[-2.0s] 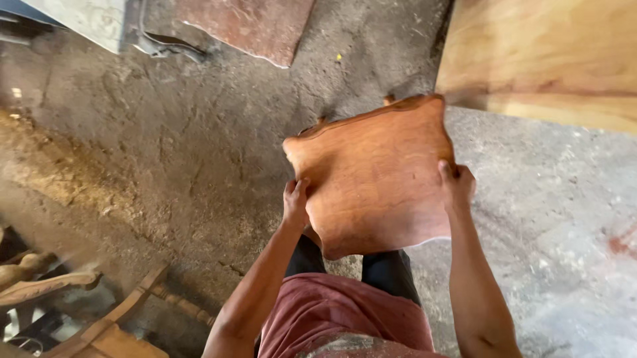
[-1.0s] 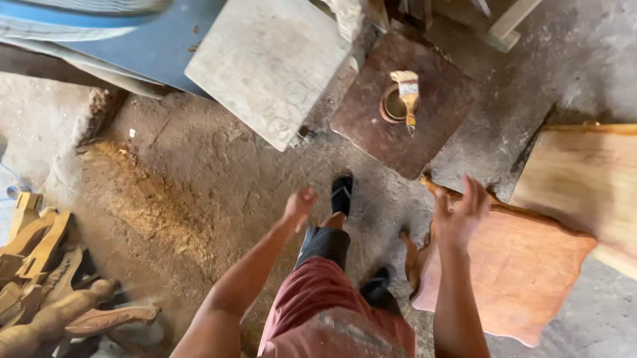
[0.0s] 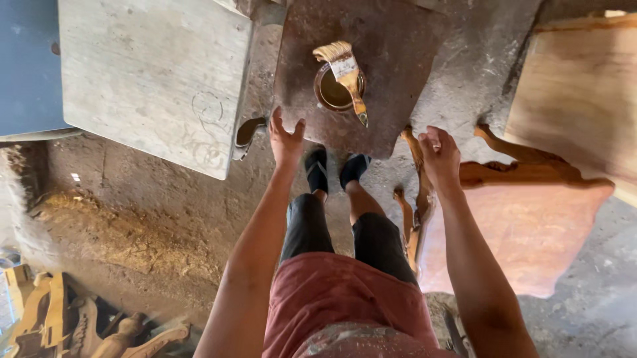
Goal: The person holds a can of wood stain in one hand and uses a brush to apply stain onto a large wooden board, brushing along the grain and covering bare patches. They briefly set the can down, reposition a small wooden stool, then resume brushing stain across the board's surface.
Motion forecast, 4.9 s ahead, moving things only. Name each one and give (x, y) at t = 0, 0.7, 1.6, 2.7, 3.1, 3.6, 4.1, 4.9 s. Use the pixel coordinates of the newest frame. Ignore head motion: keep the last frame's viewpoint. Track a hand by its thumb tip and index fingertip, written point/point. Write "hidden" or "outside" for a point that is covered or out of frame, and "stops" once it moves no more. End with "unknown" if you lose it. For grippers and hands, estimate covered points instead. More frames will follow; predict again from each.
dark brown square stool: (356, 70) (356, 70) (356, 70) (356, 70) (356, 70) (357, 65) (356, 85) outside
orange can of wood stain: (337, 87) (337, 87) (350, 86) (510, 265) (505, 260) stops
paintbrush with yellow handle: (347, 77) (347, 77) (358, 73) (523, 275) (541, 291) stops
left hand: (307, 108)/(276, 87) (337, 115)/(308, 62) (366, 118)/(336, 50) (492, 276)/(525, 242) (441, 218)/(449, 181) (311, 37)/(284, 39) (300, 42)/(286, 58) outside
right hand: (417, 124)/(427, 117) (344, 134)/(368, 110) (348, 123)/(368, 110) (485, 286)/(501, 292) (482, 316)/(521, 319) (432, 85)/(440, 85) (430, 84)/(426, 103) outside

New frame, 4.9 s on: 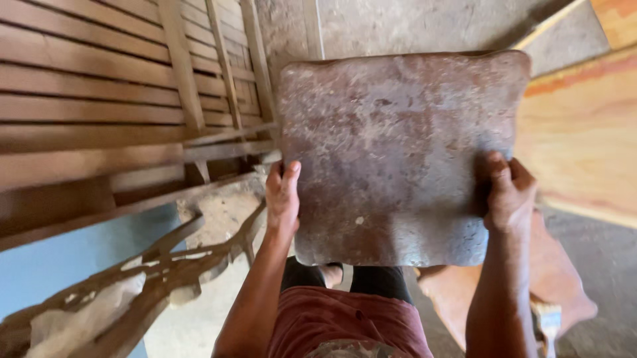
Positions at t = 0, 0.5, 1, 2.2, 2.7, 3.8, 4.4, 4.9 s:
orange carved wooden stool: (532, 278) (532, 278) (532, 278) (532, 278) (511, 294) (388, 229) (376, 218) (376, 218)
dark brown square stool: (398, 159) (434, 0) (375, 6) hidden hidden hidden hidden hidden
orange can of wood stain: (538, 318) (538, 318) (538, 318) (538, 318) (508, 305) (482, 322) (415, 225) (418, 230)
paintbrush with yellow handle: (548, 325) (548, 325) (548, 325) (548, 325) (526, 305) (510, 332) (427, 222) (432, 237)
left hand: (294, 162)/(293, 158) outside/(355, 6) outside (417, 281)/(406, 259) (441, 268)/(422, 249) (356, 192)/(349, 190) (323, 343)/(318, 326) (333, 352)/(333, 343)
right hand: (499, 154)/(493, 171) outside (398, 0)/outside outside (476, 304)/(546, 301) (463, 329)/(533, 323) (399, 218)/(447, 202) (400, 288)/(428, 266)

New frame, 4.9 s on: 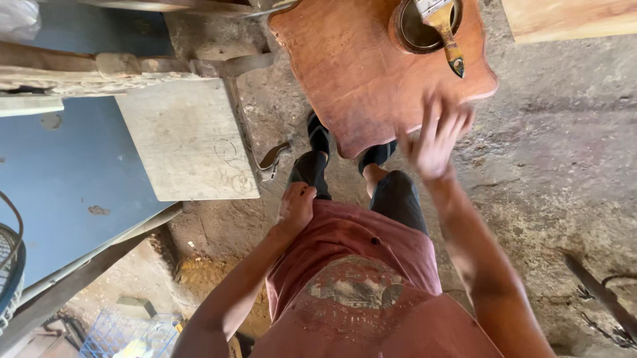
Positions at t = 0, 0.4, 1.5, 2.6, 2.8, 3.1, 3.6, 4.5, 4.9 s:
orange can of wood stain: (422, 24) (422, 24) (422, 24) (425, 23) (426, 24) (429, 2) outside hidden hidden
paintbrush with yellow handle: (439, 22) (439, 22) (439, 22) (444, 12) outside outside outside hidden hidden
left hand: (316, 195)/(316, 188) (350, 223)/(352, 215) (329, 215)/(326, 192) (428, 69)/outside (430, 65)/outside (431, 47)/outside outside unknown
right hand: (392, 121)/(432, 88) (383, 195)/(393, 180) (411, 186)/(412, 164) (448, 58)/(456, 41) (467, 45)/(475, 27) (520, 50)/(528, 37) outside unknown

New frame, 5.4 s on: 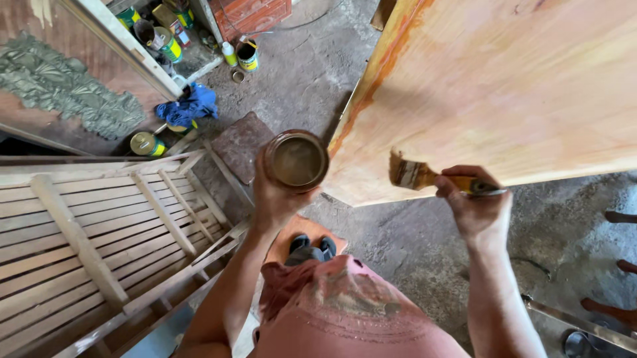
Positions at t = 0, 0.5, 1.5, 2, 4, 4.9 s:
orange can of wood stain: (296, 161) (356, 174) (382, 158) (385, 147) (382, 151) (417, 126)
paintbrush with yellow handle: (426, 176) (408, 181) (465, 191) (511, 70) hidden hidden
left hand: (319, 186)/(271, 142) (362, 198)/(333, 146) (389, 189)/(364, 126) (398, 180)/(367, 106) (397, 180)/(374, 112) (432, 160)/(412, 69)
right hand: (440, 179)/(448, 171) (418, 183)/(425, 172) (496, 195)/(500, 188) (490, 113)/(488, 105) unknown

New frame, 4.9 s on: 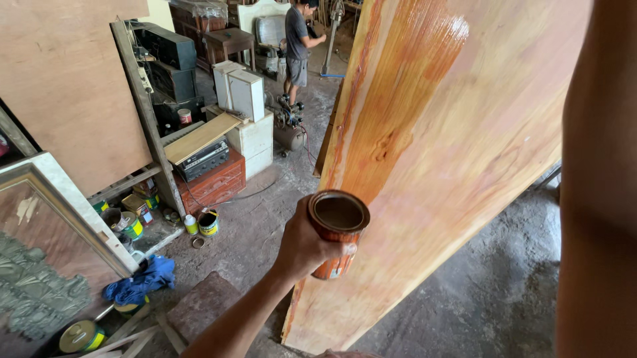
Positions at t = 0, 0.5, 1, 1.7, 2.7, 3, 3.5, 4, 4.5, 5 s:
orange can of wood stain: (336, 229) (352, 205) (329, 230) (337, 266) (344, 265) (349, 271) (355, 277) (355, 270) (351, 245) (338, 259)
paintbrush with yellow handle: hidden hidden hidden (423, 235) (496, 234) (434, 271) (362, 267) (401, 269) (469, 194) (396, 231)
left hand: (354, 250)/(326, 199) (369, 223)/(343, 173) (346, 251)/(317, 203) (352, 296)/(322, 244) (356, 293)/(333, 240) (356, 302)/(331, 248) (358, 307)/(334, 253) (359, 299)/(334, 247) (363, 273)/(338, 223) (353, 285)/(326, 235)

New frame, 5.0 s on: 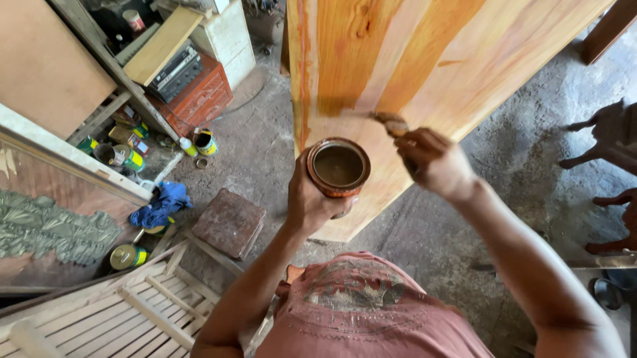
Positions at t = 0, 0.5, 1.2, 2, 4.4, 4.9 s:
orange can of wood stain: (337, 171) (336, 169) (305, 176) (285, 189) (343, 133) (344, 137)
paintbrush with yellow handle: (400, 130) (387, 117) (369, 99) (324, 133) hidden hidden
left hand: (356, 195)/(320, 147) (356, 192)/(321, 143) (327, 196)/(285, 153) (309, 205)/(262, 166) (365, 155)/(329, 100) (365, 158)/(333, 106)
right hand: (404, 148)/(400, 142) outside (376, 127)/(366, 118) (326, 148)/(323, 143) unknown

